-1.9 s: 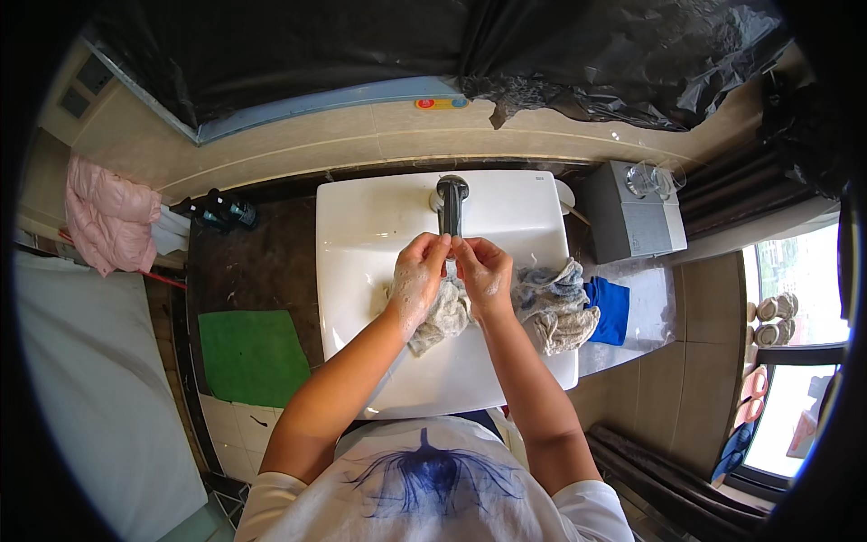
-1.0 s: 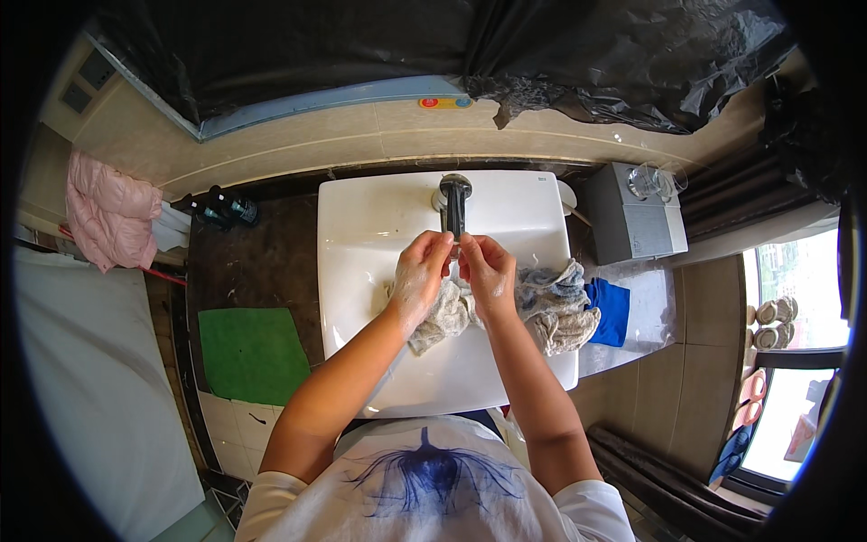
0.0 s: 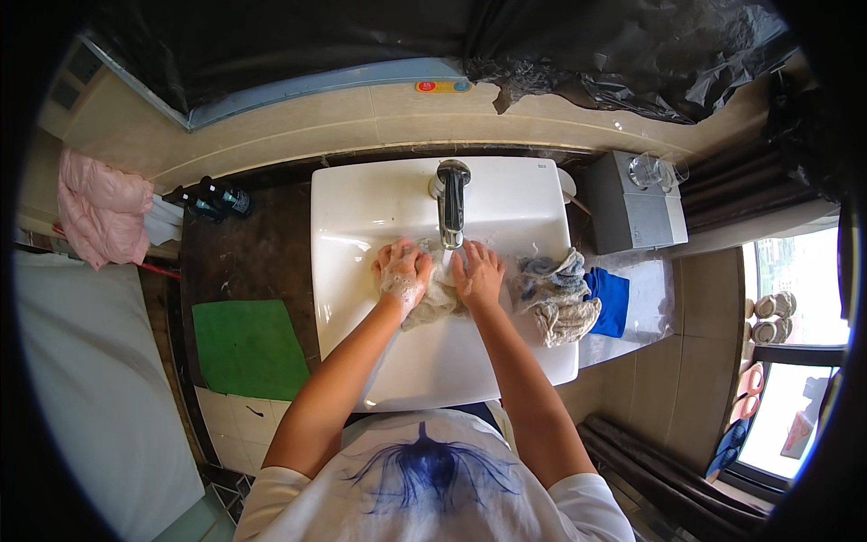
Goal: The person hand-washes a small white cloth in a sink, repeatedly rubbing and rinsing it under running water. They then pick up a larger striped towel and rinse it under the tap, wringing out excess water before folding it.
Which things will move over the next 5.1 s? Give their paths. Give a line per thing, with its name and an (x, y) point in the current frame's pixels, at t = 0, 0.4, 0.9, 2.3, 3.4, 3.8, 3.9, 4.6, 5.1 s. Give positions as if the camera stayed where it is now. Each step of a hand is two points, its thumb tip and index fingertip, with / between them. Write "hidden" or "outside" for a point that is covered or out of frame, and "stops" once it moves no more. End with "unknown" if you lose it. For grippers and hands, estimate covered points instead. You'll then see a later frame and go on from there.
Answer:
white towel with blue stripes: (438, 291) (438, 299) (439, 286) (441, 295) (434, 294) (437, 291) (439, 295) (434, 313) (426, 301)
left hand: (430, 262)/(423, 258) (436, 301)/(437, 281) (437, 249)/(432, 246) (434, 256)/(431, 246) (432, 309)/(434, 281) (438, 264)/(433, 259) (438, 258)/(433, 257) (443, 300)/(433, 288) (435, 314)/(435, 297)
right hand: (457, 257)/(463, 246) (442, 296)/(443, 279) (453, 250)/(456, 254) (456, 256)/(455, 261) (438, 309)/(439, 287) (447, 268)/(454, 263) (450, 262)/(456, 261) (452, 279)/(458, 262) (438, 307)/(438, 290)

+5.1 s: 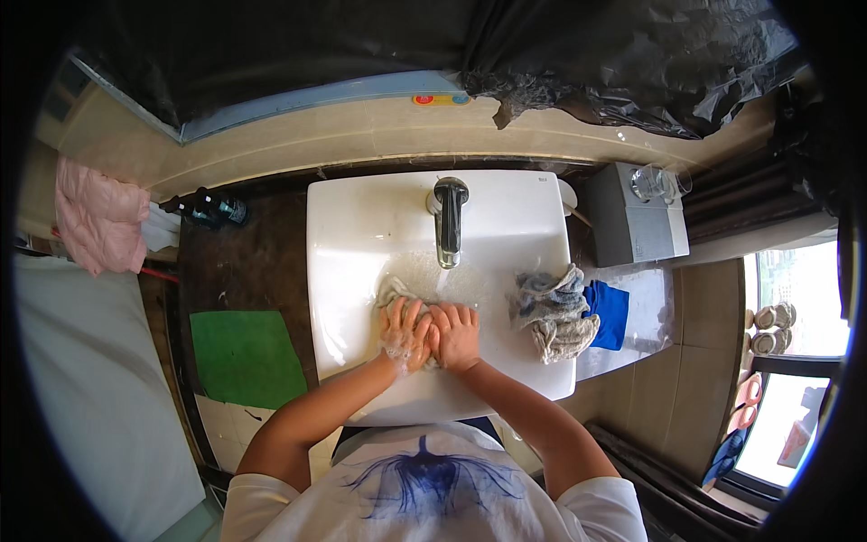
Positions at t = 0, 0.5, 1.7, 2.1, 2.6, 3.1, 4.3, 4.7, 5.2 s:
white towel with blue stripes: (423, 317) (435, 309) (434, 328) (444, 318) (439, 325) (432, 321) (435, 333) (436, 326) (442, 320)
left hand: (432, 331)/(432, 313) (438, 279)/(428, 270) (428, 312)/(427, 298) (431, 286)/(429, 279) (435, 306)/(432, 299) (431, 333)/(432, 308) (430, 330)/(427, 313) (431, 318)/(429, 302) (431, 288)/(426, 281)
right hand: (434, 324)/(435, 306) (455, 271)/(460, 267) (433, 320)/(437, 315) (457, 276)/(464, 274) (451, 301)/(448, 301) (437, 322)/(437, 305) (435, 325)/(432, 305) (435, 310)/(439, 297) (446, 274)/(446, 283)

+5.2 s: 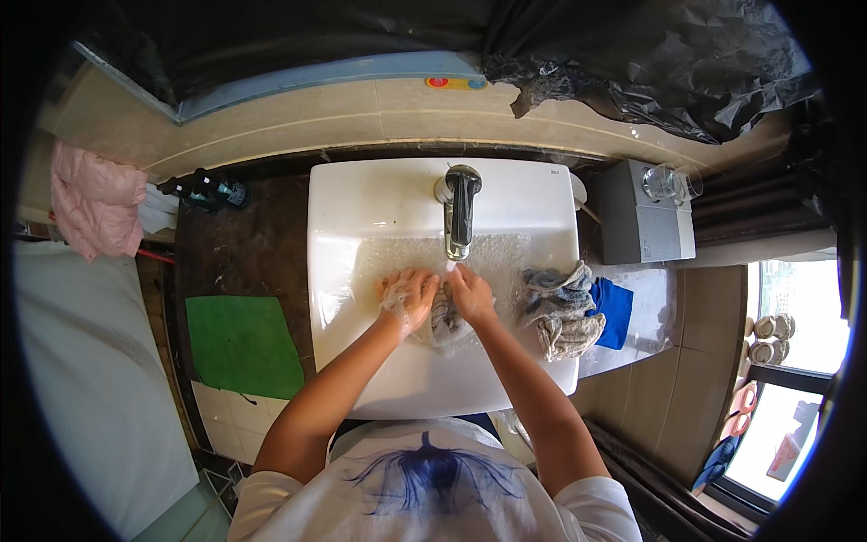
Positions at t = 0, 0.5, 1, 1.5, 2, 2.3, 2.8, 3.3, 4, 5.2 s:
white towel with blue stripes: (444, 313) (450, 326) (450, 326) (425, 325) (426, 358) (433, 363) (417, 370) (420, 388) (403, 377) (393, 363)
left hand: (435, 279)/(429, 271) (458, 246)/(452, 247) (431, 281)/(416, 265) (402, 310)/(395, 303) (405, 334)/(397, 318) (435, 338)/(432, 296) (371, 328)/(395, 309) (331, 358)/(336, 327) (369, 387)/(375, 352) (327, 339)/(349, 319)
right hand: (450, 265)/(450, 274) (469, 242)/(469, 235) (452, 282)/(468, 262) (443, 317)/(452, 314) (472, 318)/(477, 311) (487, 332)/(492, 325) (452, 326)/(449, 309) (523, 296)/(511, 289) (457, 284)/(438, 277) (475, 316)/(434, 280)

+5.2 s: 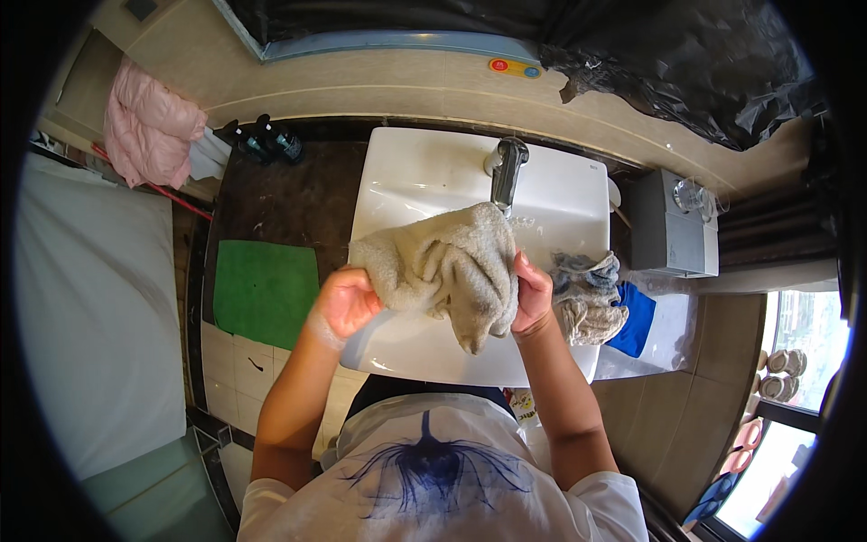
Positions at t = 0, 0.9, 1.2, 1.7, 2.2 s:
white towel with blue stripes: (442, 268) (426, 265) (423, 264) (413, 265) (421, 262)
left hand: (368, 273)/(393, 258) (333, 284)/(338, 245) (302, 270)/(311, 236) (287, 256)/(294, 239) (264, 241)/(269, 213)
right hand: (516, 256)/(481, 225) (526, 247)/(506, 240) (539, 258)/(517, 230) (547, 243)/(537, 238) (586, 212)/(564, 209)

